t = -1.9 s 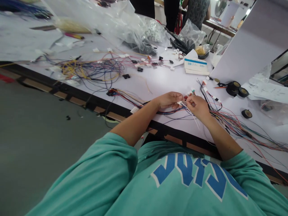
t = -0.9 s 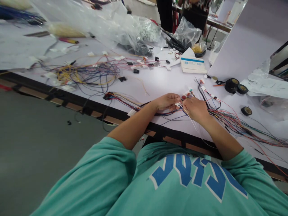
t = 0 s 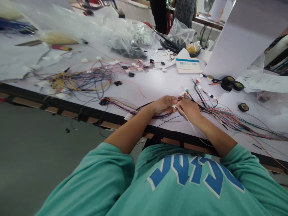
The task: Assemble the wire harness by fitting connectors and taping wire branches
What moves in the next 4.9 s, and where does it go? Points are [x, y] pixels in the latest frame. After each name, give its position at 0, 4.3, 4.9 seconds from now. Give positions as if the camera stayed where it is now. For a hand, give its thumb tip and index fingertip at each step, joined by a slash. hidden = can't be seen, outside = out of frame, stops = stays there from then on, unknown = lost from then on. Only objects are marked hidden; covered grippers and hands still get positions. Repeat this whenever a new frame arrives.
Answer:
multicolored wire harness with connectors: [188, 111] [199, 109] [197, 108]
left hand: [180, 101]/[175, 105] [173, 90]/[169, 96] [172, 92]/[170, 95]
right hand: [177, 106]/[178, 108] [249, 132]/[250, 133] [244, 130]/[239, 129]

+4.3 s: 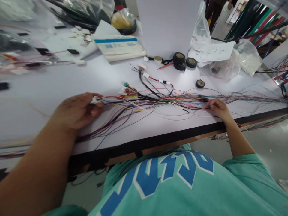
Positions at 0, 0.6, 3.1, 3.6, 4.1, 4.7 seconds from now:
left hand: [96, 90]/[101, 99] [99, 92]/[99, 98] [101, 94]/[101, 99] unknown
right hand: [210, 106]/[211, 107] [206, 106]/[202, 107] [210, 108]/[206, 103] [205, 108]/[202, 108] [212, 98]/[215, 98] unknown

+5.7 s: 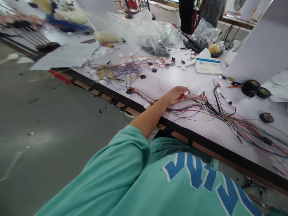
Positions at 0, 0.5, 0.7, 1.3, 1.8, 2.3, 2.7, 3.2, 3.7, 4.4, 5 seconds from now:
multicolored wire harness with connectors: [208, 112] [208, 109] [208, 109] [204, 108] [204, 109] [202, 107] [202, 109] stops
left hand: [187, 89]/[189, 92] [189, 88]/[189, 93] [188, 88]/[189, 92] [191, 88]/[190, 93] [190, 88]/[190, 93] [193, 92]/[194, 97] [196, 95]/[196, 101] [197, 98]/[195, 102] stops

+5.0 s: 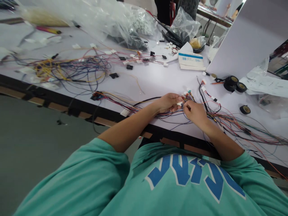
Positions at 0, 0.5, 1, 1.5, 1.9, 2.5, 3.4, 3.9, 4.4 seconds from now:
multicolored wire harness with connectors: [191, 110] [191, 110] [192, 111] [192, 110] [192, 110] [194, 108] [192, 109] [193, 108] [198, 111]
left hand: [185, 99]/[182, 103] [184, 98]/[182, 102] [185, 100]/[183, 104] [182, 98]/[183, 101] [182, 99]/[182, 102] [180, 87]/[179, 93] [176, 85]/[177, 91] [171, 91]/[174, 95] [171, 94]/[173, 94]
right hand: [185, 107]/[183, 110] [185, 109]/[180, 107] [183, 106]/[181, 108] [183, 104]/[182, 109] [181, 105]/[180, 109] [195, 115]/[186, 108] [192, 105]/[194, 109] [188, 110]/[185, 109] [217, 122]/[211, 121]

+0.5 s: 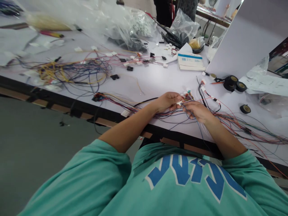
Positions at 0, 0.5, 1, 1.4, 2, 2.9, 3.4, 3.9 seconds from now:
multicolored wire harness with connectors: [191, 110] [192, 110] [192, 110] [192, 110] [194, 108] [191, 109] [192, 108] [198, 110]
left hand: [183, 98]/[182, 102] [184, 100]/[182, 104] [182, 98]/[182, 101] [182, 99]/[181, 102] [179, 87]/[178, 93] [176, 85]/[176, 91] [171, 92]/[174, 95] [171, 95]/[173, 94]
right hand: [184, 109]/[180, 107] [182, 106]/[181, 108] [183, 104]/[182, 109] [181, 104]/[180, 109] [194, 114]/[186, 108] [192, 105]/[193, 109] [188, 110]/[185, 109] [217, 121]/[211, 121]

